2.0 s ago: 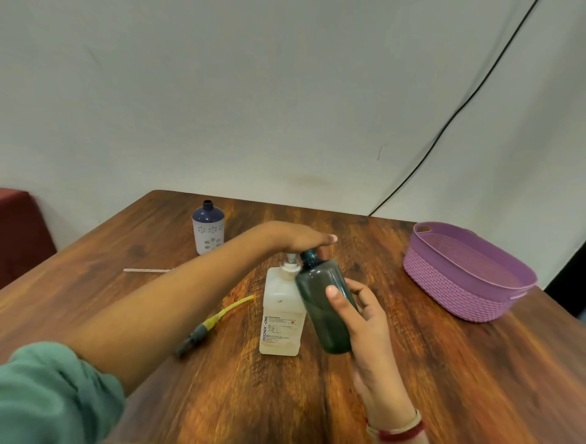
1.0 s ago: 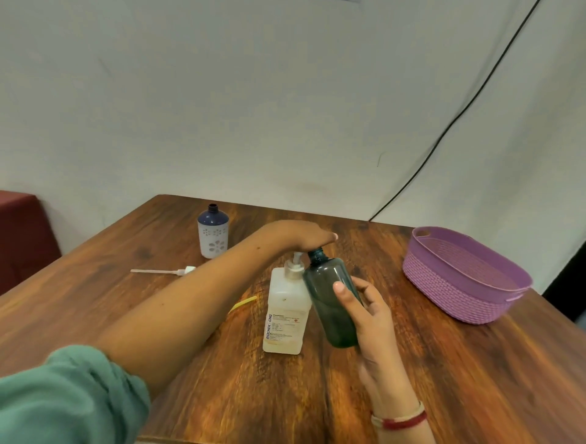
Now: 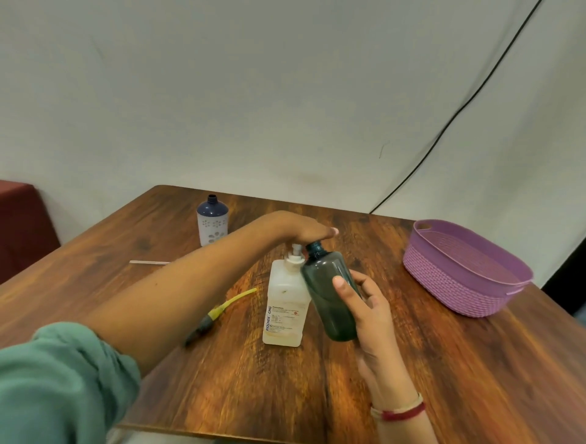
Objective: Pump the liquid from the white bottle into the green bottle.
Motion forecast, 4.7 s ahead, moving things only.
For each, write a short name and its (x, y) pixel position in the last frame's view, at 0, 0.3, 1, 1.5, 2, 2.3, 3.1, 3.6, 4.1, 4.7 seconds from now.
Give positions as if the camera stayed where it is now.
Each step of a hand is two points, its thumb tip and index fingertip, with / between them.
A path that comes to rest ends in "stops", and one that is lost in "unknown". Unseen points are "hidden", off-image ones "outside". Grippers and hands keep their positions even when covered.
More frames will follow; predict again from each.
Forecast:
left hand: (339, 229)/(320, 248) (337, 235)/(323, 255) (329, 237)/(317, 254) (337, 233)/(324, 255) (345, 230)/(323, 245) (344, 236)/(324, 259) (337, 234)/(322, 250) (342, 232)/(324, 251) (340, 232)/(327, 253) (331, 234)/(325, 253)

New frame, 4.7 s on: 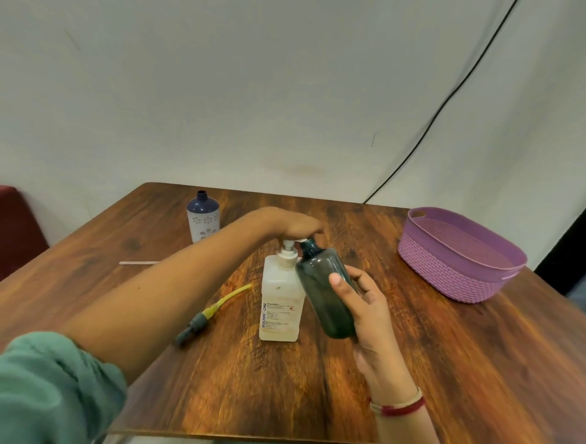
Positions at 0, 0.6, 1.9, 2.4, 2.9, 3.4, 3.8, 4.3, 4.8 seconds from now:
left hand: (325, 227)/(319, 246) (319, 235)/(311, 248) (320, 226)/(312, 243) (313, 235)/(307, 250) (330, 229)/(314, 247) (328, 220)/(311, 241) (326, 224)/(311, 245) (327, 223)/(312, 245) (310, 232)/(308, 241)

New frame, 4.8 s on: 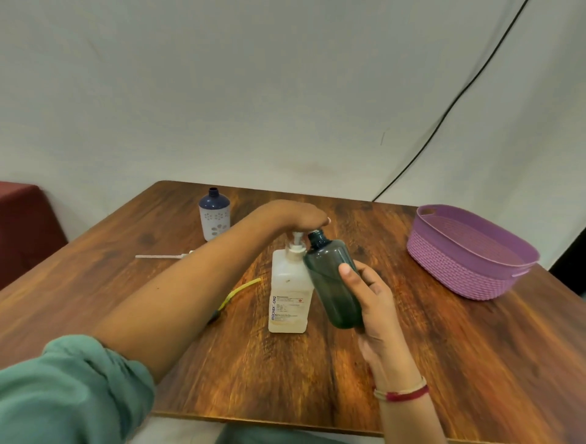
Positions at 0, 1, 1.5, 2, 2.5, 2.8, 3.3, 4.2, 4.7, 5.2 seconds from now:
left hand: (318, 227)/(316, 236) (324, 230)/(316, 245) (336, 210)/(322, 230) (321, 232)/(315, 242) (319, 232)/(314, 242) (320, 238)/(312, 247) (316, 235)/(309, 244) (328, 226)/(320, 243) (325, 223)/(317, 242) (332, 224)/(324, 238)

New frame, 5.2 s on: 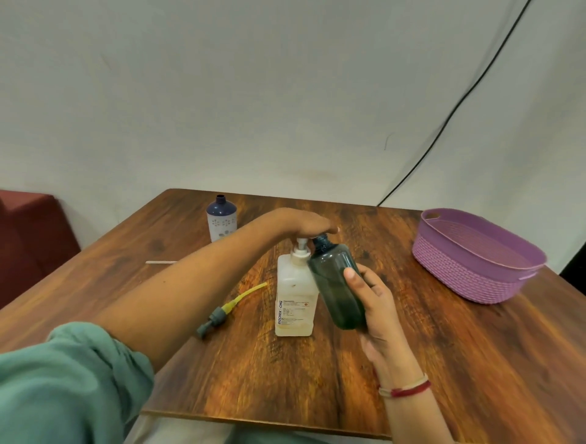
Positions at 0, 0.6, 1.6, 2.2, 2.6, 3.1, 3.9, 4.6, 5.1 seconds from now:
left hand: (337, 229)/(329, 242) (327, 231)/(320, 245) (334, 228)/(325, 247) (340, 230)/(323, 247) (336, 219)/(317, 240) (342, 221)/(322, 238) (342, 227)/(322, 236) (325, 235)/(318, 248) (334, 233)/(324, 250)

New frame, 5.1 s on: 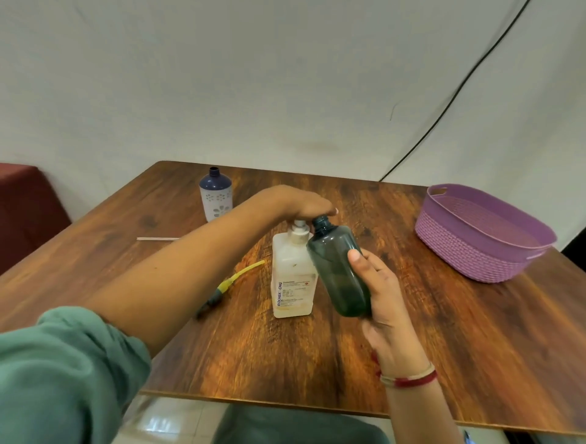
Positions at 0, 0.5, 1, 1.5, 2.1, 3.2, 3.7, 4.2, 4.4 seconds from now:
left hand: (336, 209)/(325, 228) (333, 207)/(321, 227) (339, 206)/(321, 225) (338, 204)/(321, 221) (347, 195)/(326, 222) (345, 197)/(327, 223) (352, 198)/(329, 232) (351, 187)/(334, 201) (347, 175)/(334, 180)
right hand: (348, 253)/(338, 248) (348, 255)/(338, 250) (342, 249)/(337, 245) (351, 250)/(338, 246) (347, 244)/(339, 244) (348, 253)/(337, 246) (351, 258)/(345, 254) (354, 265)/(342, 252) (354, 268)/(342, 254)

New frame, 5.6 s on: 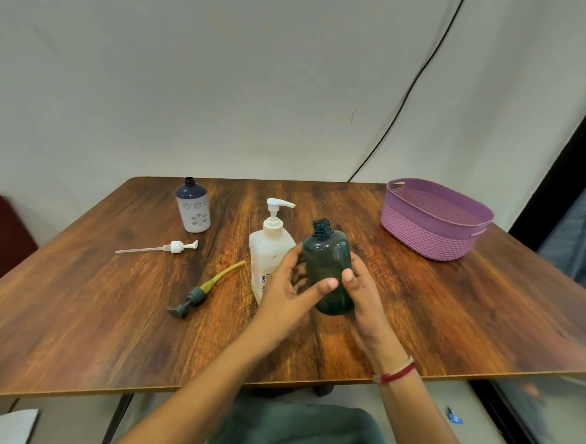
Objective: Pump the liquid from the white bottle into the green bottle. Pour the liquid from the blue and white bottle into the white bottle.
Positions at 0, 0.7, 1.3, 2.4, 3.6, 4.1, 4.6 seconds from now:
dark green bottle: (328, 268) (355, 282) (369, 249) (370, 238) stops
left hand: (335, 283)/(319, 244) (358, 303)/(350, 254) (322, 266)/(324, 253) (273, 260)/(248, 235) (285, 267)/(259, 240) (286, 268)/(259, 239) (283, 271)/(262, 238)
right hand: (340, 268)/(326, 248) (343, 295)/(345, 257) (351, 240)/(376, 229) (359, 242)/(382, 226) (259, 234)/(268, 229) (260, 235)/(270, 227) (257, 233)/(264, 231)

